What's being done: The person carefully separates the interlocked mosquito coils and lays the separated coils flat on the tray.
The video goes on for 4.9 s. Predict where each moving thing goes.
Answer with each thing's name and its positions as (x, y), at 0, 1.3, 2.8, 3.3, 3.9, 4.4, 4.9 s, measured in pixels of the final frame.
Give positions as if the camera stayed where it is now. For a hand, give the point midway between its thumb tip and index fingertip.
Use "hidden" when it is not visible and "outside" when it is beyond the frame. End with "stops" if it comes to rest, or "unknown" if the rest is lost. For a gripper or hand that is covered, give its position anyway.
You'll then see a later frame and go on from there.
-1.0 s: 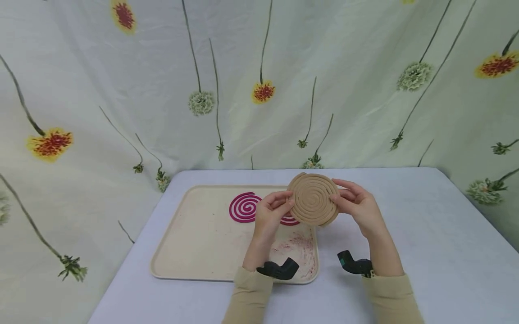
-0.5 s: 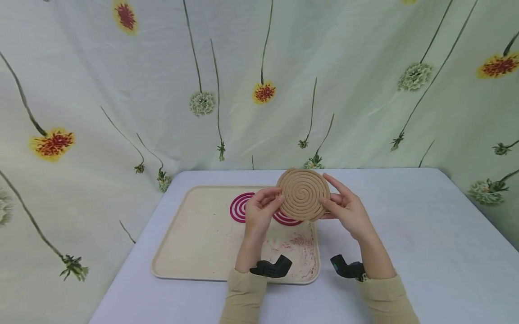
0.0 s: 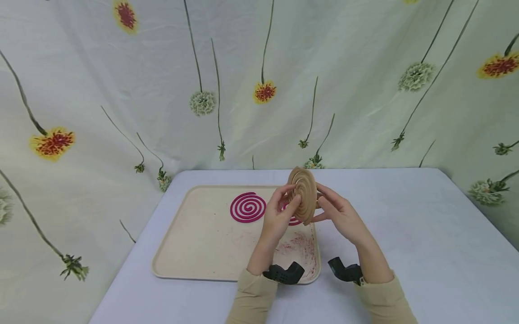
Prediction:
tan spiral mosquito coil: (302, 195) (308, 197) (314, 204) (313, 206) (313, 207) (310, 205) (307, 205)
tan spiral mosquito coil: (303, 195) (309, 197) (316, 204) (316, 206) (317, 206) (318, 201) (320, 198)
left hand: (288, 192) (297, 197) (300, 201) (301, 205) (303, 209) (300, 205) (288, 194)

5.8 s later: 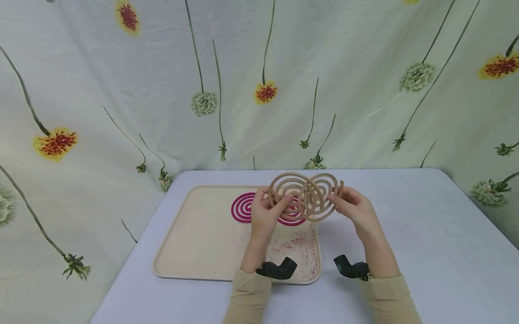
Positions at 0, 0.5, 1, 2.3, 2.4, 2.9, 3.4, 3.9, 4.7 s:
tan spiral mosquito coil: (291, 197) (288, 196) (288, 197) (295, 208) (297, 214) (293, 191) (291, 189) (298, 214) (298, 186)
tan spiral mosquito coil: (319, 197) (318, 197) (317, 199) (320, 210) (320, 219) (314, 194) (313, 190) (320, 215) (330, 181)
left hand: (275, 195) (262, 192) (273, 201) (278, 207) (279, 212) (276, 192) (277, 200) (284, 211) (286, 189)
right hand: (318, 194) (320, 199) (319, 202) (317, 212) (319, 217) (311, 194) (310, 192) (315, 207) (327, 181)

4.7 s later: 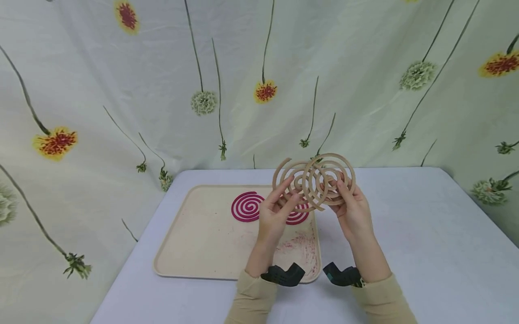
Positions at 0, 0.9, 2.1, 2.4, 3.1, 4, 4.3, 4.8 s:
tan spiral mosquito coil: (298, 185) (292, 212) (297, 224) (294, 220) (292, 200) (263, 209) (254, 215) (237, 227)
tan spiral mosquito coil: (330, 180) (328, 202) (331, 207) (325, 201) (326, 185) (311, 204) (302, 209) (293, 235)
left hand: (285, 188) (276, 197) (284, 203) (279, 199) (270, 194) (242, 202) (233, 208) (218, 216)
right hand: (326, 180) (323, 200) (327, 205) (324, 198) (321, 188) (314, 193) (310, 194) (297, 221)

